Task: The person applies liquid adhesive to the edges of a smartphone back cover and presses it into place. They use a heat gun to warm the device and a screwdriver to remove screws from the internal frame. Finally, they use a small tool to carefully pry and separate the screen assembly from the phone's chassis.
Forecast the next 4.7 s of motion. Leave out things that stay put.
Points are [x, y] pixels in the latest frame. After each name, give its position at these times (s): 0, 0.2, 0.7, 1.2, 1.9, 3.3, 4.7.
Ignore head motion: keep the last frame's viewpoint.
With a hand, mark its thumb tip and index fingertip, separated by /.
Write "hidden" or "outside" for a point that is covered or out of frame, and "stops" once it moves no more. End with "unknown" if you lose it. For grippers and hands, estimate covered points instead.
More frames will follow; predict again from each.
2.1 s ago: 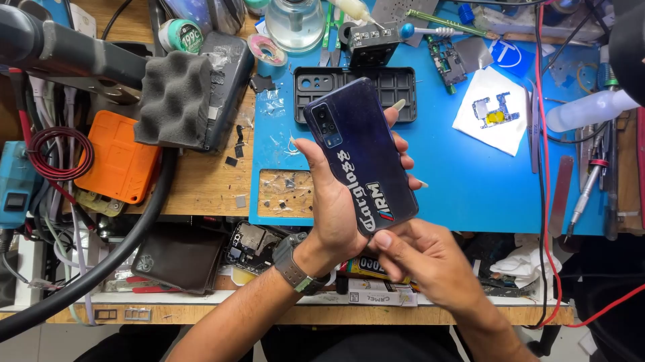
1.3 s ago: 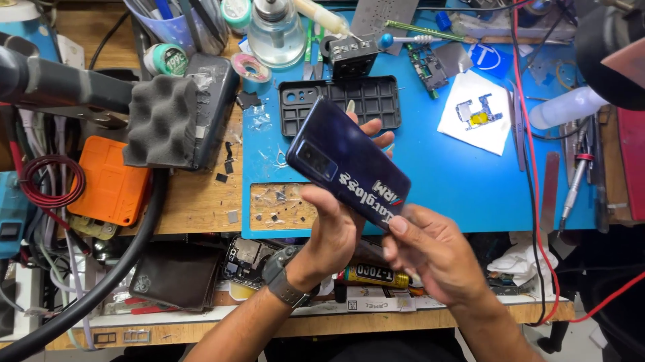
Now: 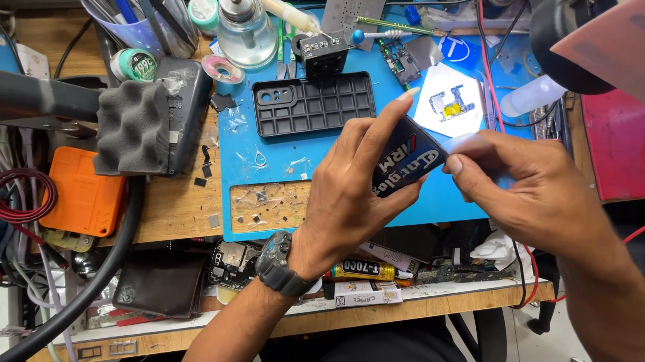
dark blue smartphone: [401, 159] [402, 158] [352, 202] [346, 211] [341, 207] [345, 203] [346, 209]
blue phone back cover with stickers: [401, 159] [402, 158] [352, 202] [346, 211] [341, 207] [345, 203] [346, 209]
translucent squeeze bottle with needle tip: [532, 97] [532, 97] [532, 97] [542, 140] [457, 199] [532, 88] [532, 90]
thin clear plastic pry card: [476, 161] [472, 157] [421, 135] [408, 141] [397, 137] [402, 137] [398, 174]
left hand: [418, 175]/[401, 101] [421, 172]/[399, 98] [403, 197]/[356, 155] [376, 195]/[343, 163] [373, 190]/[338, 157] [380, 193]/[340, 156] [381, 211]/[350, 166]
right hand: [453, 164]/[448, 173] [449, 163]/[444, 170] [533, 144]/[559, 144] [531, 156]/[570, 127] [452, 215]/[445, 172] [520, 98]/[561, 65] [390, 190]/[386, 204]

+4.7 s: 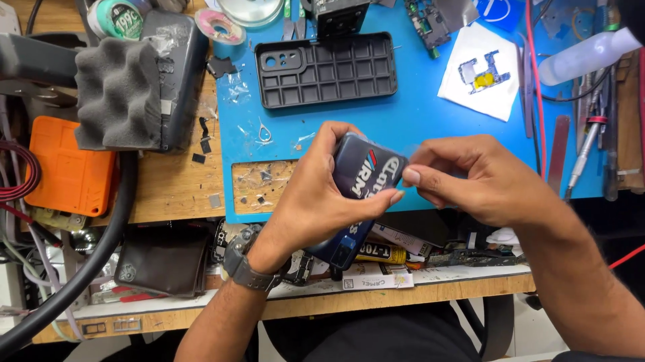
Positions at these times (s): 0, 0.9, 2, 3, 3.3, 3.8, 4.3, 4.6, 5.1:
dark blue smartphone: [358, 196] [358, 203] [363, 201] [432, 143] [437, 149] [431, 162] [425, 161] [368, 164] [420, 151]
blue phone back cover with stickers: [358, 196] [358, 203] [363, 201] [432, 143] [437, 149] [431, 162] [425, 161] [423, 157] [420, 151]
thin clear plastic pry card: [418, 158] [413, 185] hidden [486, 160] [484, 173] [490, 178] [488, 143] [489, 142] [539, 134]
left hand: [398, 200]/[363, 147] [400, 203]/[384, 153] [403, 195]/[392, 149] [483, 125]/[463, 116] [489, 141]/[471, 119] [467, 157]/[454, 137] [434, 164]/[436, 146] [475, 164]/[520, 180] [321, 170]/[324, 106]
right hand: [408, 176]/[402, 191] [397, 192]/[431, 218] [390, 202]/[416, 234] [461, 150]/[488, 171] [456, 164]/[483, 184] [460, 178]/[445, 190] [486, 164]/[480, 167] [498, 171]/[483, 137] [519, 157]/[516, 145]

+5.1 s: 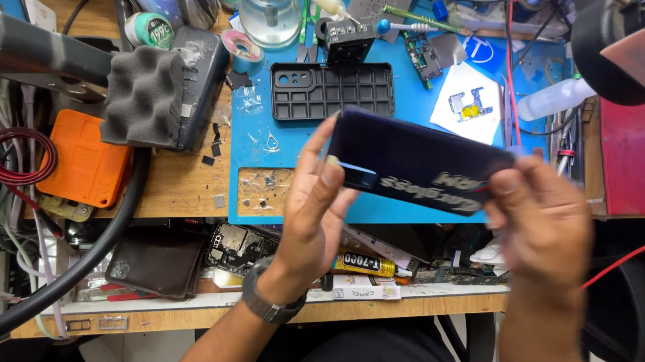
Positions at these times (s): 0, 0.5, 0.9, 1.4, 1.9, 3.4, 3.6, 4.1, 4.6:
dark blue smartphone: [418, 164] [354, 161] [355, 171] [356, 179] [362, 181] [353, 182] stops
blue phone back cover with stickers: [418, 164] [354, 161] [355, 171] [356, 179] [362, 181] [353, 182] stops
translucent squeeze bottle with needle tip: [554, 99] [554, 99] [554, 99] [554, 99] [554, 99] [459, 184] [465, 184] [465, 179] [572, 122]
thin clear plastic pry card: [519, 157] [404, 213] [394, 213] [394, 192] [396, 189] [406, 183] stops
left hand: [335, 169]/[336, 119] [347, 99]/[347, 112] [364, 117]/[357, 120] [369, 125]/[359, 131] [376, 131]/[369, 133] [332, 121]/[321, 120] [333, 121]/[317, 123] [335, 118]/[328, 118] [335, 117]/[347, 115]
right hand: [502, 176]/[500, 166] [407, 216]/[399, 237] [392, 214]/[412, 242] [394, 194]/[395, 218] [395, 186]/[398, 213] [452, 199]/[447, 156] [459, 201]/[451, 155] [461, 199]/[458, 150] [546, 126]/[587, 106]

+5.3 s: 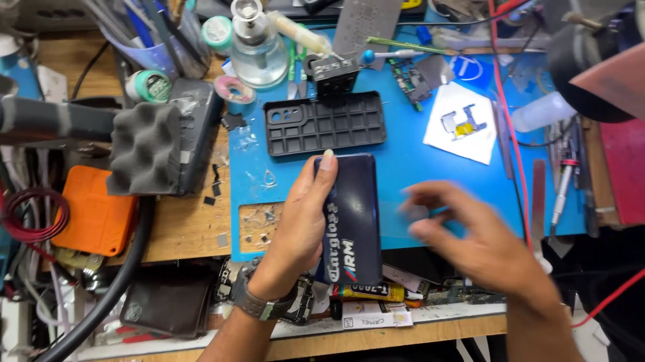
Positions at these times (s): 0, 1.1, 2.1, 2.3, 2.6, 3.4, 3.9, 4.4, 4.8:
dark blue smartphone: [350, 219] [352, 221] [360, 234] [362, 234] [363, 237] [369, 243] [366, 244] [368, 246] [370, 250]
blue phone back cover with stickers: [350, 219] [352, 221] [360, 234] [362, 234] [363, 237] [369, 243] [366, 244] [368, 246] [370, 250]
thin clear plastic pry card: [399, 217] [386, 193] [400, 201] [402, 204] [409, 206] [421, 235] [416, 227] [412, 223] [404, 213]
left hand: [330, 157]/[340, 147] [336, 163]/[347, 176] [402, 233]/[360, 184] [400, 237]/[361, 186] [403, 242]/[365, 189] [402, 265]/[381, 208] [400, 265]/[381, 206] [401, 266]/[382, 205] [402, 272]/[388, 214]
right hand: [415, 228]/[408, 195] [385, 189]/[381, 203] [402, 199]/[401, 211] [403, 202]/[402, 215] [410, 205]/[410, 221] [413, 230]/[429, 247] [415, 222]/[423, 245] [409, 215]/[415, 236] [402, 215]/[413, 236]

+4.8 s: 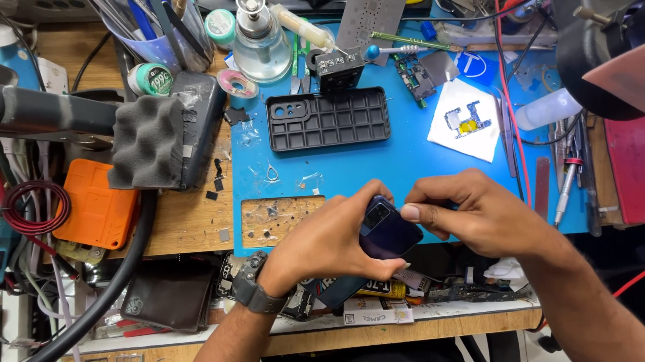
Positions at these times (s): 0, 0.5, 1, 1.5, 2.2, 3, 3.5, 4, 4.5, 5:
dark blue smartphone: [373, 246] [374, 243] [370, 247] [394, 215] [356, 200] [348, 193] [351, 193] [348, 199] [350, 195] [349, 202]
blue phone back cover with stickers: [373, 246] [374, 243] [370, 247] [394, 215] [356, 200] [348, 185] [351, 183] [352, 175] [354, 170] [357, 182]
thin clear plastic pry card: [407, 209] [414, 209] [426, 212] [425, 216] [423, 222] [479, 211] stops
left hand: [405, 269]/[391, 211] [410, 269]/[390, 207] [404, 252]/[383, 179] [357, 246]/[360, 131] [386, 226]/[358, 163] [366, 208]/[347, 155] [377, 206]/[353, 157] [376, 204]/[358, 155] stops
right hand: [406, 212]/[416, 233] [412, 212]/[428, 231] [428, 204]/[430, 230] [455, 183]/[431, 188] [437, 200]/[402, 199] [442, 233]/[456, 159] [412, 205]/[391, 171] [413, 192]/[398, 171] [414, 189]/[399, 167] [401, 201]/[393, 166]

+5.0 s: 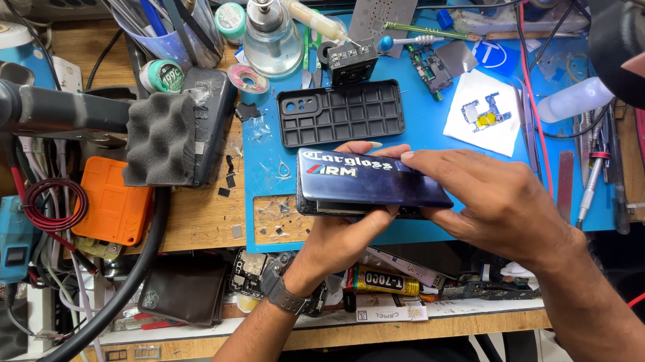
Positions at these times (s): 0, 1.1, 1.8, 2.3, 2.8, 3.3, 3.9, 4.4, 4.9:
dark blue smartphone: [365, 199] [369, 186] stops
blue phone back cover with stickers: [373, 178] [379, 154] [392, 139] [399, 133] [404, 126] [408, 123] [413, 118] [413, 114] [414, 110]
left hand: [395, 200]/[375, 150] [396, 202]/[403, 159] [390, 214]/[390, 222] [382, 211]/[393, 219] [382, 211]/[392, 215] [379, 215]/[389, 216] stops
right hand: [419, 197]/[412, 161] [428, 174]/[415, 154] [440, 168]/[429, 150] [443, 162]/[435, 148] [442, 157]/[434, 151] [443, 155]/[433, 152] [444, 152]/[442, 162] [444, 151]/[445, 166] [446, 150]/[443, 159]

